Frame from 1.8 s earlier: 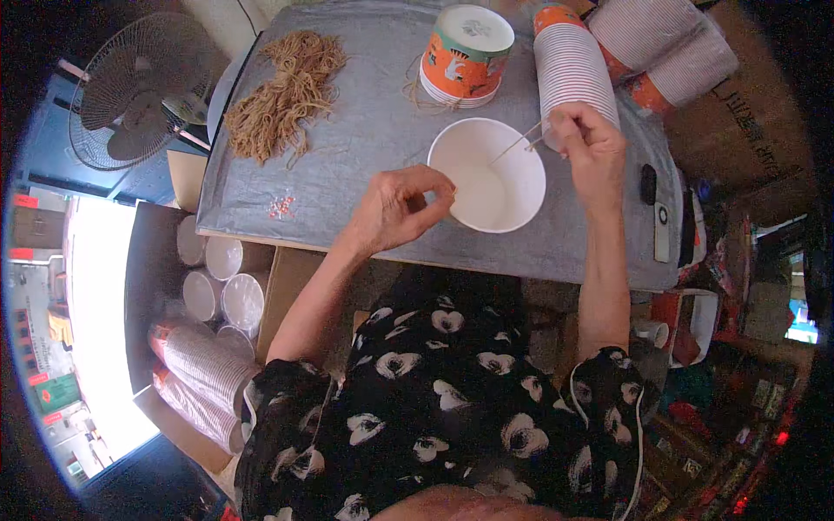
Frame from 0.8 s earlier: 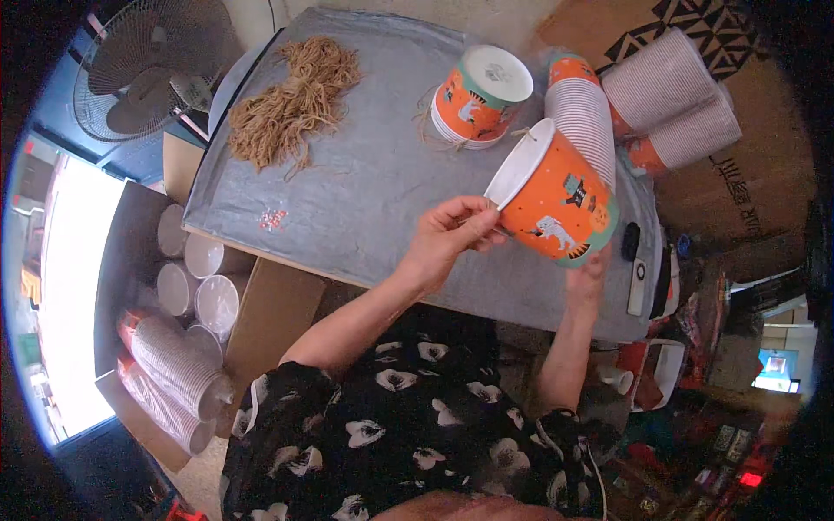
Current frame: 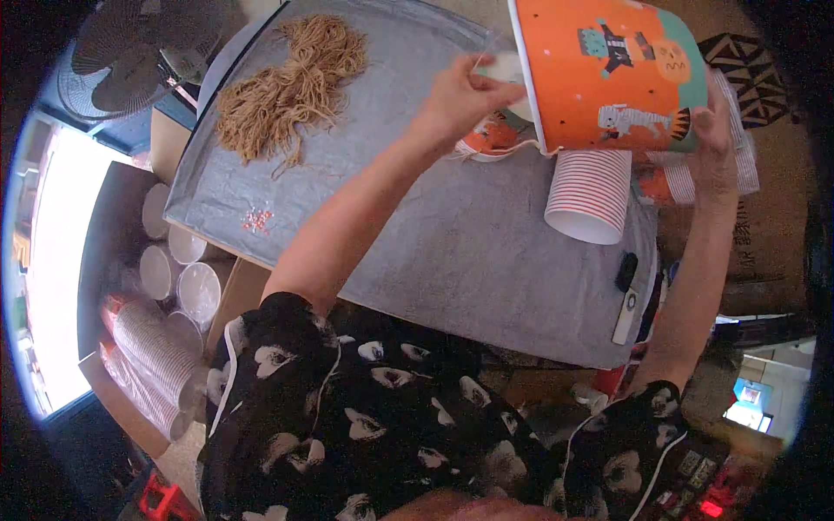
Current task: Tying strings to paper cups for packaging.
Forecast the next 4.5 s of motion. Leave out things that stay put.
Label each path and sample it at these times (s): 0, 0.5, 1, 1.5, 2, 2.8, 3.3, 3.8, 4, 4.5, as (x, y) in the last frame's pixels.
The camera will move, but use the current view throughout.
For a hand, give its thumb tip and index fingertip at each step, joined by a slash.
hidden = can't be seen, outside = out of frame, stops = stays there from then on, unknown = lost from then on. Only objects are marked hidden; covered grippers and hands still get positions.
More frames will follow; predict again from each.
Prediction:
orange printed paper cup: (607, 76) (551, 79) (504, 100) (500, 101) stops
orange printed paper cup: hidden hidden hidden hidden hidden hidden (581, 222) (578, 224) (574, 233) (501, 275)
piece of brown twine: (502, 151) (475, 108) (445, 95) (448, 91) (445, 99) hidden hidden hidden hidden hidden
left hand: (518, 91)/(494, 69) (462, 61)/(459, 67) (438, 85)/(431, 88) (442, 94)/(435, 93) (432, 94)/(429, 96) (430, 99)/(424, 103) (548, 208)/(544, 197) (553, 211)/(552, 201) (543, 225)/(543, 214) (459, 250)/(462, 238)
right hand: (694, 108)/(673, 38) (591, 71)/(599, 27) (515, 89)/(544, 40) (505, 102)/(535, 44) (508, 126)/(527, 37) (489, 102)/(523, 56) (608, 242)/(620, 240) (605, 240)/(613, 239) (598, 252)/(608, 252) (498, 333)/(561, 266)

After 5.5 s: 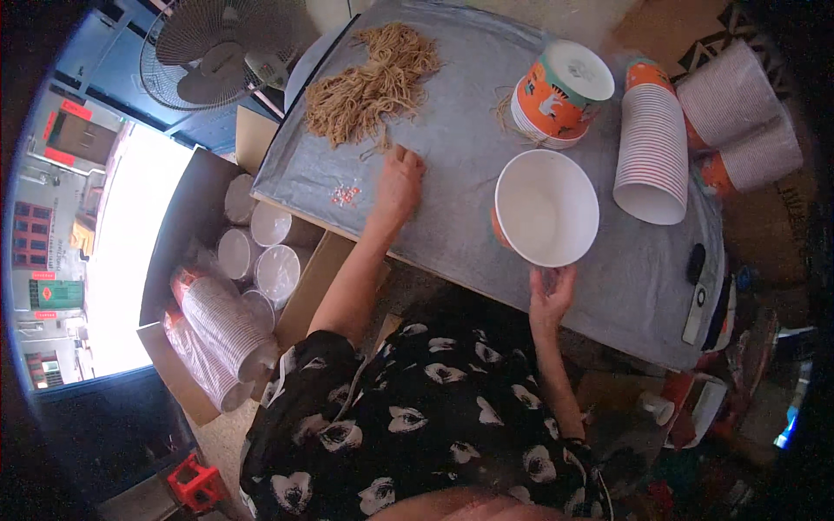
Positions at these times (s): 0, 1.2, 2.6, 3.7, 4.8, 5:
orange printed paper cup: (545, 208) (546, 206) (546, 206) (553, 252) (557, 239) (558, 230)
piece of brown twine: (382, 143) (490, 279) (548, 299) (535, 294) (535, 280) (541, 271)
left hand: (419, 164)/(417, 158) (505, 322)/(515, 303) (538, 295)/(541, 293) (500, 300)/(513, 291) (508, 288)/(530, 284) (510, 278)/(541, 278)
right hand: (535, 268)/(563, 252) (522, 303)/(516, 301) (557, 306)/(559, 305) (546, 290)/(547, 293) (544, 288)/(547, 287) (550, 275)/(546, 270)

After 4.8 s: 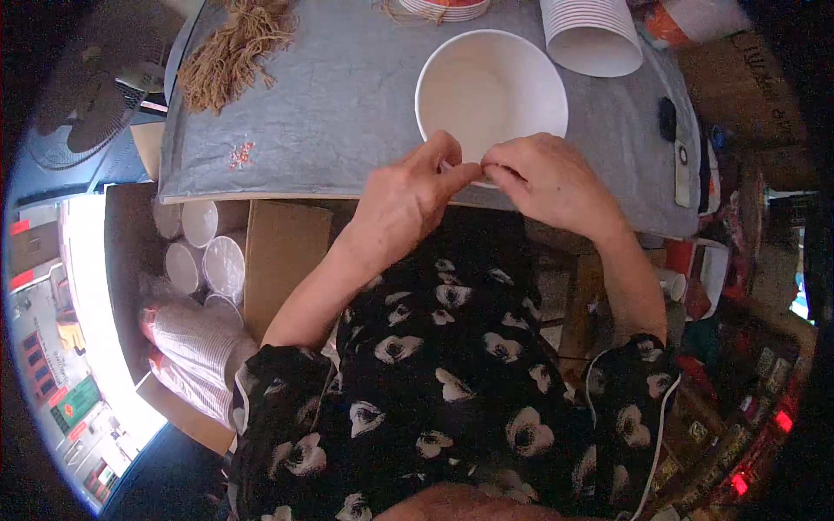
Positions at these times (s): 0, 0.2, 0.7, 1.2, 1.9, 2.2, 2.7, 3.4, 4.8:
orange printed paper cup: (491, 107) (488, 95) (463, 79) (452, 76) (445, 63) stops
piece of brown twine: (481, 167) (486, 153) (510, 151) (496, 155) (527, 145) (532, 144) (528, 139) (505, 136) (492, 130)
left hand: (449, 186)/(475, 172) (448, 173)/(488, 162) (450, 151)/(479, 139) (434, 151)/(467, 133) (516, 134)/(511, 159) (525, 133)/(518, 155) (502, 141)/(509, 143) (492, 146)/(502, 120) (481, 133)/(482, 125)
right hand: (496, 173)/(500, 171) (498, 154)/(493, 151) (504, 165)/(504, 150) (499, 179)/(500, 183) (562, 145)/(553, 135) (543, 154)/(547, 145) (552, 134)/(550, 133) (516, 133)/(510, 136) (500, 142)/(505, 135)

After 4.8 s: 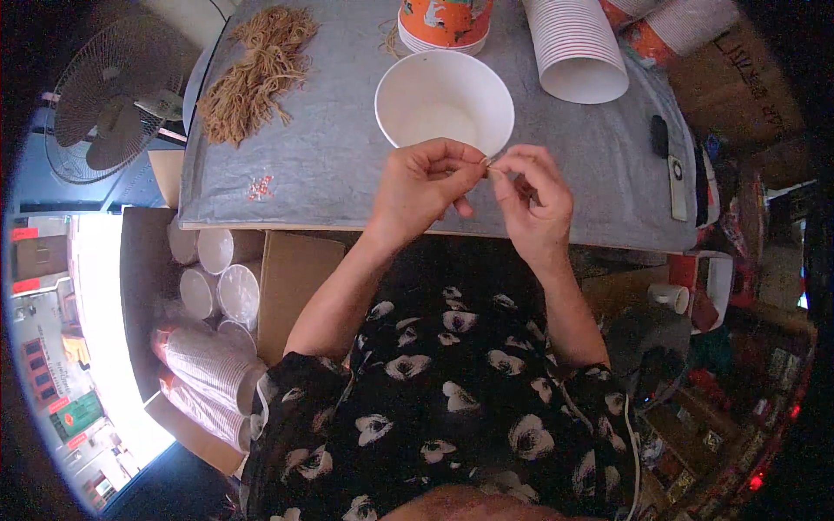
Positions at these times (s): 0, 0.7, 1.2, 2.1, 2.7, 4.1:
piece of brown twine: (489, 164) (495, 167) (490, 172) (485, 166) (489, 171) (519, 164)
right hand: (496, 175)/(500, 168) (503, 167)/(498, 173) (497, 175)/(492, 170) (513, 159)/(499, 155) (500, 169)/(494, 165) (563, 167)/(553, 161)

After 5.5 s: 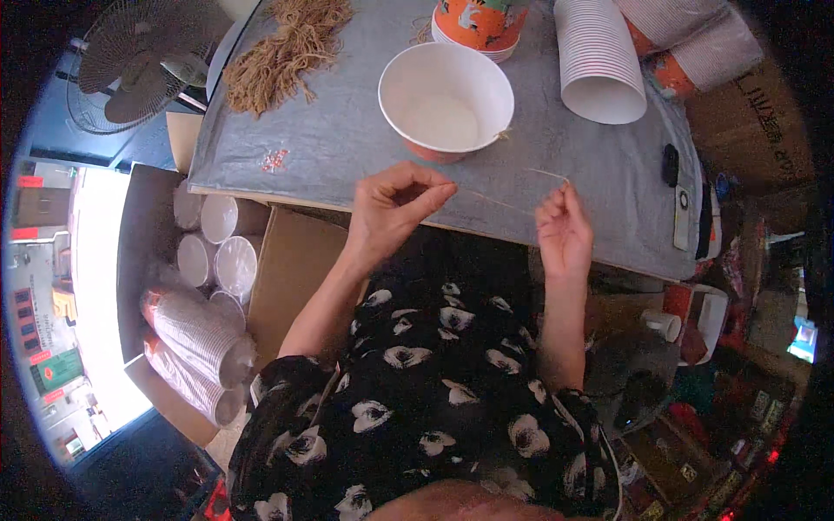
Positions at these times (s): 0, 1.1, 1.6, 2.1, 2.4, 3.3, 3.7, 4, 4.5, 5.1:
orange printed paper cup: (446, 102) (420, 91) (430, 115) (451, 155) (450, 155) (451, 146) (425, 130) (427, 132) (437, 130) (447, 122)
piece of brown twine: (502, 203) (560, 138) (469, 147) (454, 149) (452, 149) (453, 141) (413, 137) (428, 143) (435, 144) (449, 111)
left hand: (446, 191)/(444, 188) (450, 178)/(453, 141) (405, 180)/(413, 169) (405, 227)/(418, 212) (406, 227)/(417, 212) (409, 223)/(431, 207) (418, 203)/(434, 191) (432, 202)/(447, 188) (444, 196)/(440, 188) (437, 161)/(444, 143)
right hand: (571, 193)/(562, 185) (599, 226)/(606, 208) (530, 184)/(535, 175) (455, 196)/(461, 190) (452, 200)/(457, 194) (447, 205)/(448, 197) (468, 209)/(463, 205) (455, 200)/(443, 194) (478, 201)/(481, 196) (480, 178)/(483, 172)

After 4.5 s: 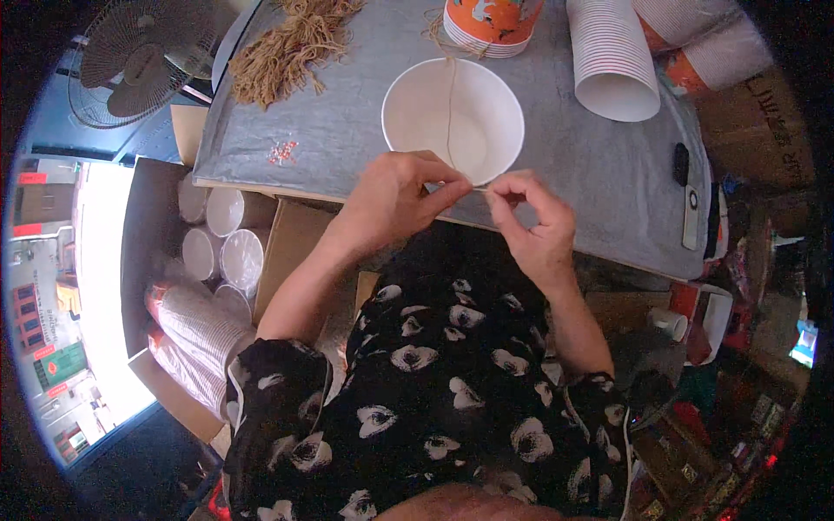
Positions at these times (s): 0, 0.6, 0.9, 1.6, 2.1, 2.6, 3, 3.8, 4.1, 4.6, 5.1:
orange printed paper cup: (452, 122) (462, 115) (453, 114) (466, 120) (493, 128) stops
piece of brown twine: (450, 137) (465, 104) (462, 152) (491, 131) (496, 128) (499, 126) (493, 129) (492, 133) (491, 134) (491, 137) (491, 141)
left hand: (459, 191)/(454, 182) (454, 155)/(460, 136) (457, 134)/(463, 95) (472, 127)/(489, 107) (474, 134)/(478, 135) (482, 141)/(484, 127) (479, 139)/(479, 123) (476, 135)/(477, 133) (476, 137)/(476, 134) (484, 142)/(482, 139) (483, 145)/(484, 146)
right hand: (494, 197)/(497, 191) (496, 173)/(498, 167) (491, 171)/(494, 161) (512, 127)/(508, 131) (525, 117)/(522, 122) (507, 108)/(502, 114) (497, 118)/(495, 125) (492, 150)/(496, 141) (491, 151)/(495, 142) (499, 144)/(499, 144) (501, 142)/(498, 151)

